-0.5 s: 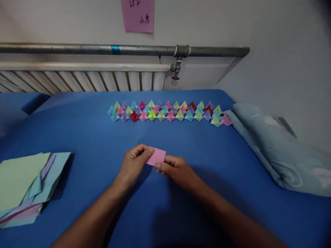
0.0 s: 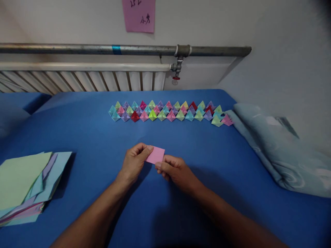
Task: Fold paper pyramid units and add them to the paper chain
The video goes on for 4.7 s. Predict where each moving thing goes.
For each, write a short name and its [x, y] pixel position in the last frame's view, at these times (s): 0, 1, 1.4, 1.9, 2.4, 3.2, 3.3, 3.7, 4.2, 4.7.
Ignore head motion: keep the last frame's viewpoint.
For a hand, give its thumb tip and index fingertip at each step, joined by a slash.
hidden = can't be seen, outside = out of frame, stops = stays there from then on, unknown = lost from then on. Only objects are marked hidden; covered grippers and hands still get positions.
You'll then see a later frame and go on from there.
small folded pink paper: [156, 155] [157, 160] [157, 165] stops
left hand: [154, 146]/[151, 154] [148, 149]/[149, 149] [153, 168]/[161, 164] [152, 170]/[161, 167] [155, 170]/[160, 168] [153, 165]/[154, 165] stops
right hand: [156, 163]/[158, 170] [161, 163]/[157, 165] [159, 170]/[155, 171] [167, 171]/[161, 166] [165, 170]/[161, 167] [166, 164]/[165, 168] [166, 164]/[166, 168] [166, 162]/[166, 168] [166, 161]/[165, 166] [164, 163]/[164, 163]

